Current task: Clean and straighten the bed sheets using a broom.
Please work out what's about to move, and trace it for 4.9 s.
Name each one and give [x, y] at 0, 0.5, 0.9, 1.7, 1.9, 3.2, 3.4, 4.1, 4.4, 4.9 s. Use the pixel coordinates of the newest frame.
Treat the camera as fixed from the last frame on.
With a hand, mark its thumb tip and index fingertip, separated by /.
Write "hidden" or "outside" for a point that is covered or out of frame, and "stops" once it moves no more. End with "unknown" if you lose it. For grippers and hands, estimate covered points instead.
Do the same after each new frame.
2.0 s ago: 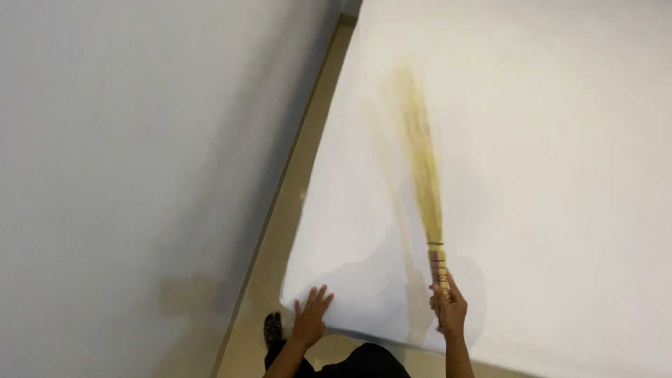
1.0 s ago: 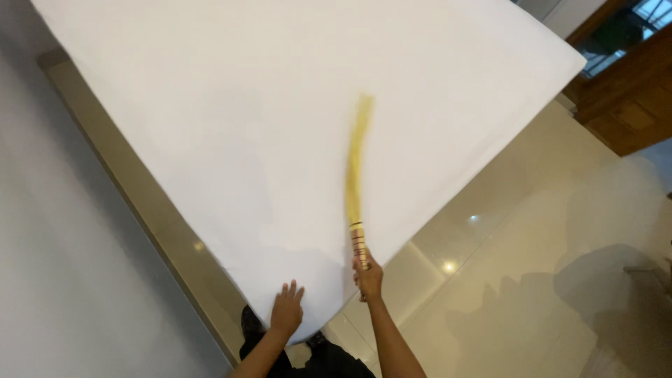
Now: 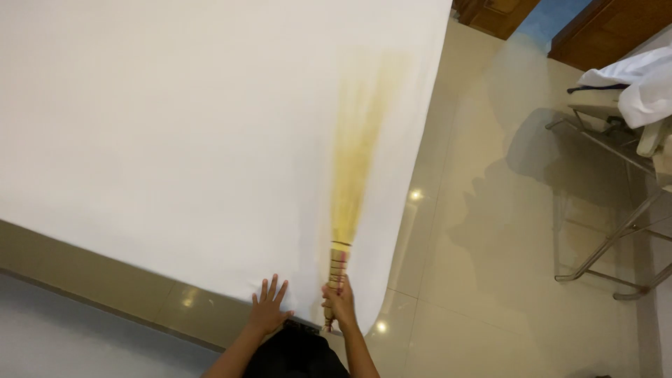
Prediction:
yellow straw hand broom: [348, 200] [432, 226] [187, 157] [224, 146] [295, 169] [173, 192] [161, 191] [241, 199] [108, 190] [273, 264]
left hand: [295, 313]/[286, 280] [283, 294]/[292, 284] [202, 269]/[202, 240] [183, 295]/[190, 267] [175, 301]/[185, 275] [141, 261]/[148, 255] [149, 245]/[161, 248] [69, 273]/[64, 257] [51, 278]/[58, 249] [39, 287]/[53, 256]
right hand: [330, 289]/[332, 280] [390, 275]/[406, 266] [211, 235]/[216, 217] [224, 225]/[239, 210] [279, 244]/[293, 232] [141, 279]/[176, 262] [114, 269]/[152, 254] [200, 255]/[221, 253] [99, 294]/[120, 276] [200, 273]/[214, 279]

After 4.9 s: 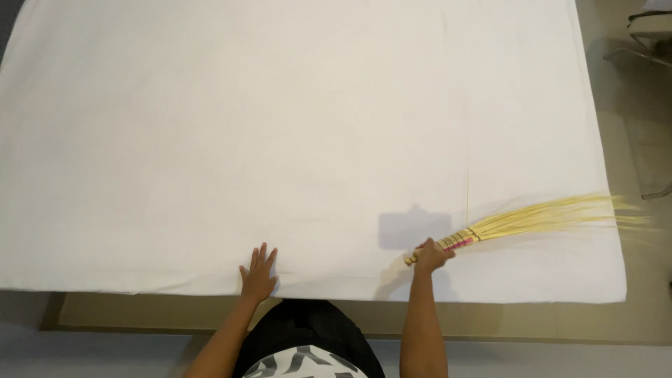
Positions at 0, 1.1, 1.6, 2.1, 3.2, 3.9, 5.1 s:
yellow straw hand broom: [512, 223] [409, 138] [256, 158] [311, 160] [253, 145] [291, 181] [574, 317]
left hand: [275, 276]/[274, 248] [273, 267]/[276, 245] [241, 256]/[237, 231] [236, 269]/[235, 242] [228, 276]/[232, 260] [204, 219]/[181, 199] [273, 257]/[257, 241]
right hand: [425, 241]/[437, 245] [381, 188]/[400, 186] [292, 231]/[300, 213] [298, 227]/[305, 219] [311, 213]/[317, 194] [318, 269]/[326, 254] [498, 327]/[521, 337]

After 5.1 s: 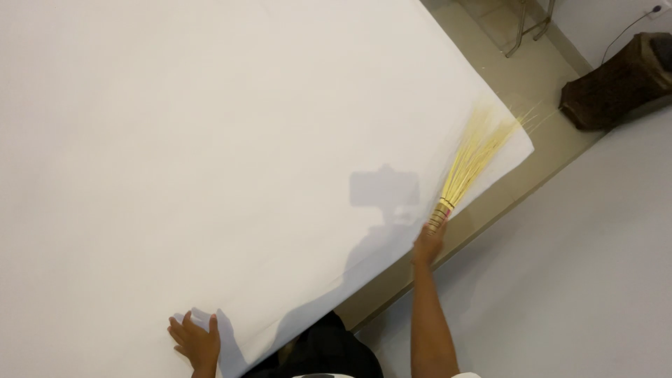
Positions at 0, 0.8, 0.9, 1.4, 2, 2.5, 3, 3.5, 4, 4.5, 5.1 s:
yellow straw hand broom: [460, 178] [477, 140] [387, 129] [346, 99] [262, 186] [529, 119] [185, 304] [264, 173] [137, 250] outside [301, 222]
left hand: [215, 318]/[190, 316] [285, 305]/[259, 288] [292, 307]/[264, 289] [293, 316]/[276, 297] [277, 308]/[263, 288] [276, 312]/[260, 292] [257, 353]/[252, 352] [230, 368]/outside outside/[212, 376] outside [166, 377]/[125, 376]
right hand: [422, 226]/[442, 220] [427, 191]/[448, 181] [371, 206]/[384, 186] [368, 158]/[371, 154] [348, 241]/[341, 228] [466, 181]/[485, 174] [297, 303]/[283, 290] [312, 241]/[305, 218] [266, 279]/[249, 260] [238, 359]/[217, 350] [344, 306]/[349, 288]

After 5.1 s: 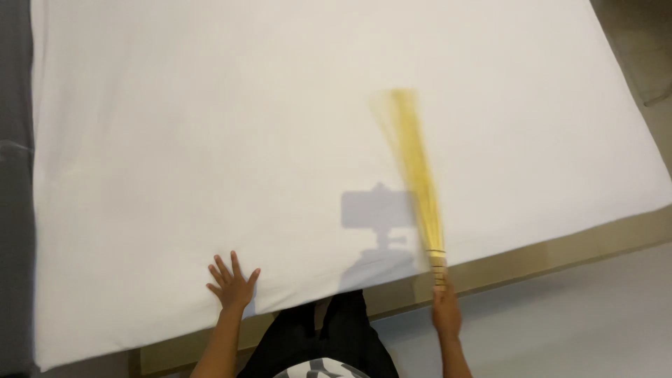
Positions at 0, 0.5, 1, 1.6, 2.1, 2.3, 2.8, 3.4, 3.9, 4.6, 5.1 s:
yellow straw hand broom: [424, 200] [232, 211] [596, 261] [545, 199] [272, 215] [384, 144] [446, 191] [647, 330] [391, 217] [383, 232] [630, 171]
left hand: [260, 269]/[231, 251] [273, 271]/[243, 254] [284, 288]/[248, 277] [316, 310]/[295, 282] [320, 299]/[293, 276] [317, 302]/[294, 275] [314, 302]/[289, 277] [319, 299]/[295, 274] [359, 295]/[328, 272] [411, 301]/[394, 268] [435, 271]/[417, 249]
right hand: [434, 290]/[442, 278] [312, 279]/[310, 259] [510, 301]/[522, 300] [524, 258]/[530, 253] [351, 262]/[343, 243] [427, 220]/[427, 214] [430, 282]/[440, 263] [568, 338]/[586, 339] [442, 301]/[441, 281] [450, 291]/[445, 271] [561, 245]/[583, 233]

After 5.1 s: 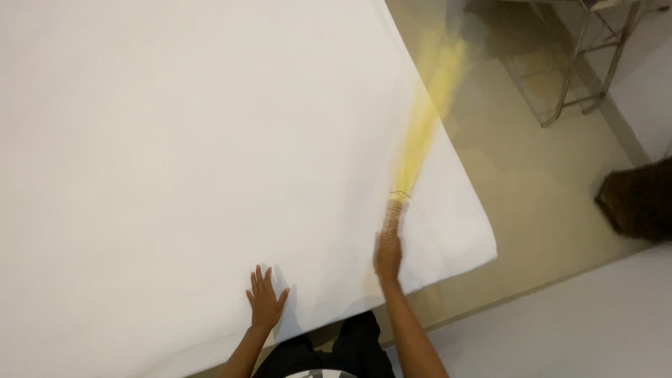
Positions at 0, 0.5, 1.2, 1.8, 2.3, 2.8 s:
yellow straw hand broom: [413, 155] [380, 110] [391, 138] [315, 178] [410, 32] [351, 76]
left hand: [289, 287]/[269, 268] [317, 267]/[290, 257] [349, 264]/[342, 238] [393, 228]/[358, 219] [408, 224]/[376, 220] [403, 208]/[378, 215]
right hand: [378, 235]/[395, 220] [412, 166]/[414, 153] [432, 205]/[434, 189] [403, 197]/[390, 186] [442, 122]/[440, 102] [417, 104]/[406, 94]

